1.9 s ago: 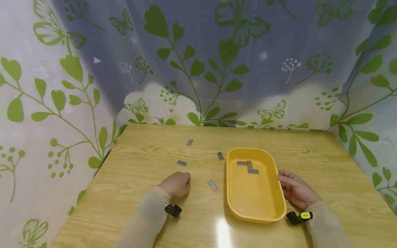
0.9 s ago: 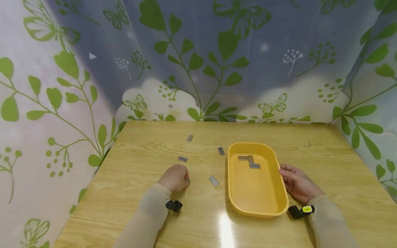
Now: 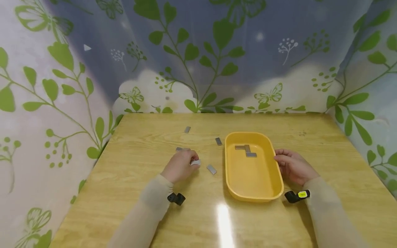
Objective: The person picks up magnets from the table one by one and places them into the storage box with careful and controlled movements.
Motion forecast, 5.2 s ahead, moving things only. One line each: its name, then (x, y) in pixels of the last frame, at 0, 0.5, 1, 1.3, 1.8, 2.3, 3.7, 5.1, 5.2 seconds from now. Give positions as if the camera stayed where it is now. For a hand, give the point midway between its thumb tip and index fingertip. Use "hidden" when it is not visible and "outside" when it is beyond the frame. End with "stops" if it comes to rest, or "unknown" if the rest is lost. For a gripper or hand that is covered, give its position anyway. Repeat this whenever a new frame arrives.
small gray rectangular magnet: (195, 163) (218, 159) (240, 154) (254, 152) (263, 158) (262, 164) (265, 167) hidden hidden
left hand: (199, 162) (219, 159) (239, 155) (250, 155) (258, 158) (257, 163) (259, 165) (258, 162) (258, 161)

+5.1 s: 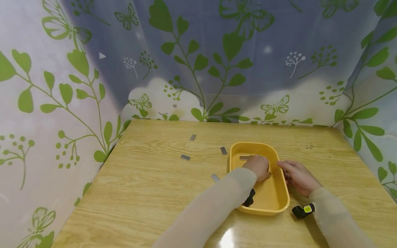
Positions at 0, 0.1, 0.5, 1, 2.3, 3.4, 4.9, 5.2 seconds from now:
left hand: (264, 172) (264, 171) (263, 170) (263, 169) (262, 167) (254, 148) (216, 178) (217, 180)

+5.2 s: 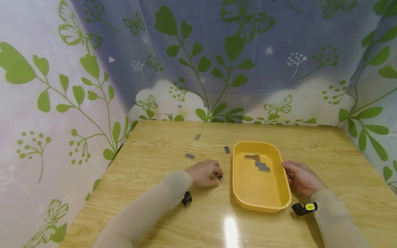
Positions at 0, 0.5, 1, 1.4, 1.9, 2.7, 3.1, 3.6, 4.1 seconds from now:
left hand: (220, 178) (217, 180) (215, 177) (215, 176) (214, 176) (214, 174) (214, 172) (215, 170) (214, 173)

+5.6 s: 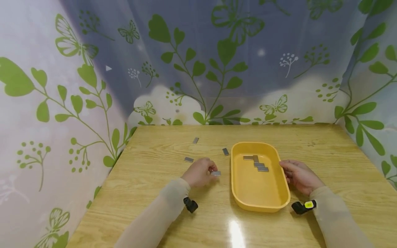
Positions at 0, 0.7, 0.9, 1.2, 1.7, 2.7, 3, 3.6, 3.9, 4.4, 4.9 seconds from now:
small gray rectangular magnet: (216, 174) (235, 164) (241, 163) (250, 164) (258, 170) (256, 174) hidden hidden hidden hidden hidden
left hand: (216, 173) (234, 164) (240, 162) (246, 164) (248, 167) (253, 168) (253, 166) (251, 168) (248, 167) (250, 165) (252, 167)

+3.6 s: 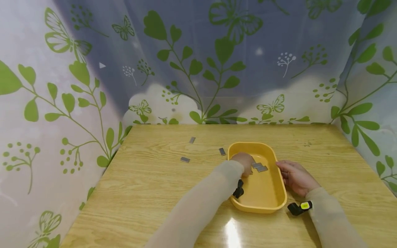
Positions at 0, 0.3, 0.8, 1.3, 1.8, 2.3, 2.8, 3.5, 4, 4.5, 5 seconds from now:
left hand: (248, 168) (245, 167) (246, 165) (249, 167) (247, 163) (247, 162) (259, 159) (222, 140) (217, 147) (222, 150) (222, 153)

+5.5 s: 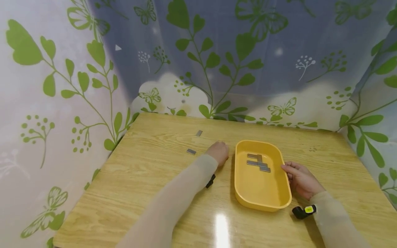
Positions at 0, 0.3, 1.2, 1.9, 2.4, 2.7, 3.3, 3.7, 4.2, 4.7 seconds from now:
left hand: (225, 153) (221, 159) (215, 172) (214, 167) (215, 172) (214, 173) (211, 174) (211, 176) (213, 176) (215, 175)

